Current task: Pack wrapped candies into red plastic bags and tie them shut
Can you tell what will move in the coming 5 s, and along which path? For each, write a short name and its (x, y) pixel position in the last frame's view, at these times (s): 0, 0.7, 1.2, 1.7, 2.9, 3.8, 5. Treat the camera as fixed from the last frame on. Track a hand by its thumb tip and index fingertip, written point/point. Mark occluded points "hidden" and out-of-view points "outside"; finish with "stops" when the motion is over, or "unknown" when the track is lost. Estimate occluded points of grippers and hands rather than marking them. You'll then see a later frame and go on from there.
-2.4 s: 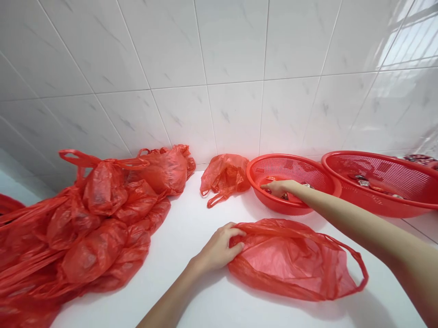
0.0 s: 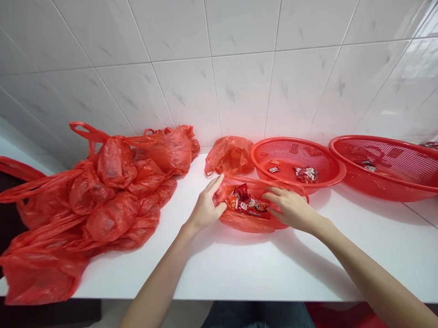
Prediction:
red plastic bag: (252, 208) (240, 210) (241, 206) (238, 198) (252, 210) (252, 201) (245, 224)
handful of wrapped candies: (246, 202) (238, 205) (235, 200) hidden hidden hidden hidden
left hand: (221, 203)/(224, 172) (211, 207)/(214, 202) (197, 196)/(200, 181) (212, 137)/(205, 121) (239, 146)/(237, 136) (257, 153)/(256, 136) (253, 165)/(258, 149)
right hand: (271, 205)/(262, 204) (275, 216)/(267, 199) (289, 189)/(282, 187) (284, 133)/(282, 122) (306, 218)/(290, 214) (250, 168)/(250, 133) (227, 190)/(247, 197)

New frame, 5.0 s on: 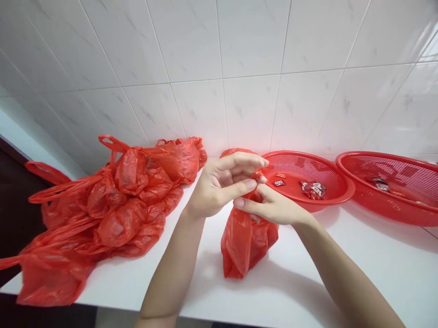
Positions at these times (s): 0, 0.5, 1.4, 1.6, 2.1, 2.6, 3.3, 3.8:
red plastic bag: (248, 239) (255, 217) (266, 205) (268, 212) (253, 205) (245, 202) (240, 195) (275, 223)
left hand: (257, 181)/(262, 167) (250, 175)/(250, 165) (259, 165)/(265, 169) (265, 167)/(270, 177) (264, 167)/(262, 177) (240, 166)/(234, 175) (245, 158)/(243, 160) (289, 193)/(278, 186)
right hand: (232, 204)/(251, 211) (251, 165)/(255, 194) (256, 165)/(258, 184) (262, 162)/(267, 184) (261, 167)/(249, 165) (264, 186)/(275, 196) (252, 173)/(258, 190) (262, 166)/(264, 188)

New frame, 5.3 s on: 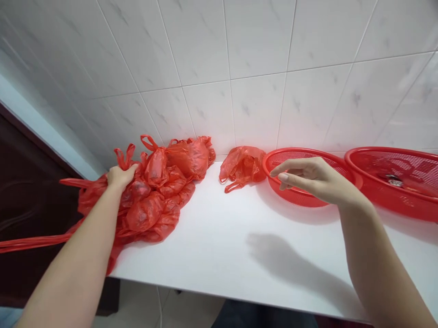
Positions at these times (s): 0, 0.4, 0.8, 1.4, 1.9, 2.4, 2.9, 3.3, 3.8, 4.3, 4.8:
red plastic bag: (242, 169) (242, 169) (247, 167) (245, 183) (256, 194) (247, 193) (254, 207) (258, 205) (257, 206) (254, 204) (257, 214)
right hand: (277, 177)/(273, 181) (266, 236)/(262, 242) (259, 239)/(257, 244) (257, 221)/(256, 197) (267, 211)/(271, 194) (283, 207)/(281, 204) (267, 225)/(250, 213) (262, 213)/(272, 196) (281, 221)/(274, 188) (278, 220)/(274, 187) (270, 220)/(262, 221)

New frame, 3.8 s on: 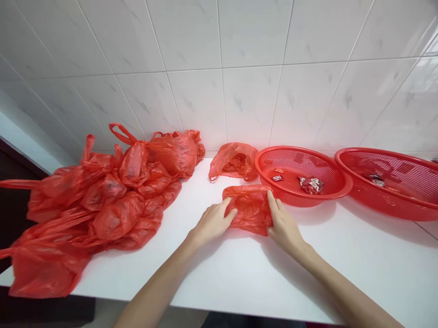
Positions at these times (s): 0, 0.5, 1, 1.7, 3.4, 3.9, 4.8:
red plastic bag: (248, 210) (246, 208) (249, 218) (252, 221) (245, 220) (260, 222) (261, 224)
red plastic colander basket: (302, 176) (302, 176) (302, 176) (302, 176) (286, 161) (283, 150) (275, 144)
small heap of wrapped candies: (311, 185) (311, 185) (311, 185) (311, 185) (294, 164) (279, 180) (260, 210)
left hand: (233, 210)/(235, 204) (211, 209)/(226, 193) (221, 222)/(232, 209) (232, 221)/(246, 225) (222, 205)/(231, 203) (224, 205)/(233, 205) (225, 208)/(235, 192)
right hand: (272, 222)/(265, 188) (270, 223)/(266, 187) (261, 223)/(253, 224) (269, 232)/(267, 221) (288, 200)/(290, 203) (296, 199)/(306, 204) (297, 201)/(310, 210)

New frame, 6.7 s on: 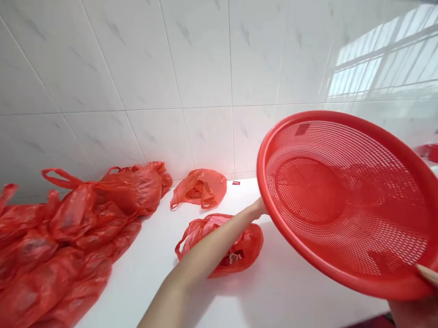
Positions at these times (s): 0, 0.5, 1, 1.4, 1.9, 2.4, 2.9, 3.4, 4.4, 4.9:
red plastic bag: (222, 246) (222, 246) (222, 246) (222, 246) (222, 246) (221, 250) (214, 244) (196, 261) (200, 218) (204, 242)
red plastic colander basket: hidden hidden (389, 223) (354, 206) (323, 202) stops
red plastic colander basket: hidden (321, 190) (263, 191) (256, 191) stops

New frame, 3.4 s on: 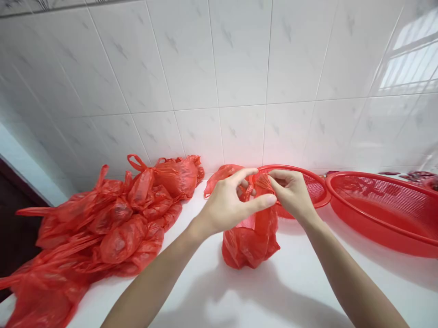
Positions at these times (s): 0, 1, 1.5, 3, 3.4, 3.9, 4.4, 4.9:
red plastic bag: (250, 232) (255, 197) (253, 219) (271, 205) (279, 202) (268, 213) (265, 207) (261, 194)
left hand: (267, 197)/(261, 172) (243, 167)/(239, 155) (242, 185)/(248, 172) (260, 208)/(271, 195) (265, 182)/(266, 171) (270, 185)/(271, 192) (264, 179)/(264, 187) (238, 168)/(236, 173)
right hand: (263, 177)/(267, 191) (270, 165)/(261, 175) (249, 202)/(244, 202) (265, 170)/(260, 177) (268, 171)/(263, 183) (272, 173)/(266, 180) (270, 178)/(261, 177) (277, 180)/(287, 196)

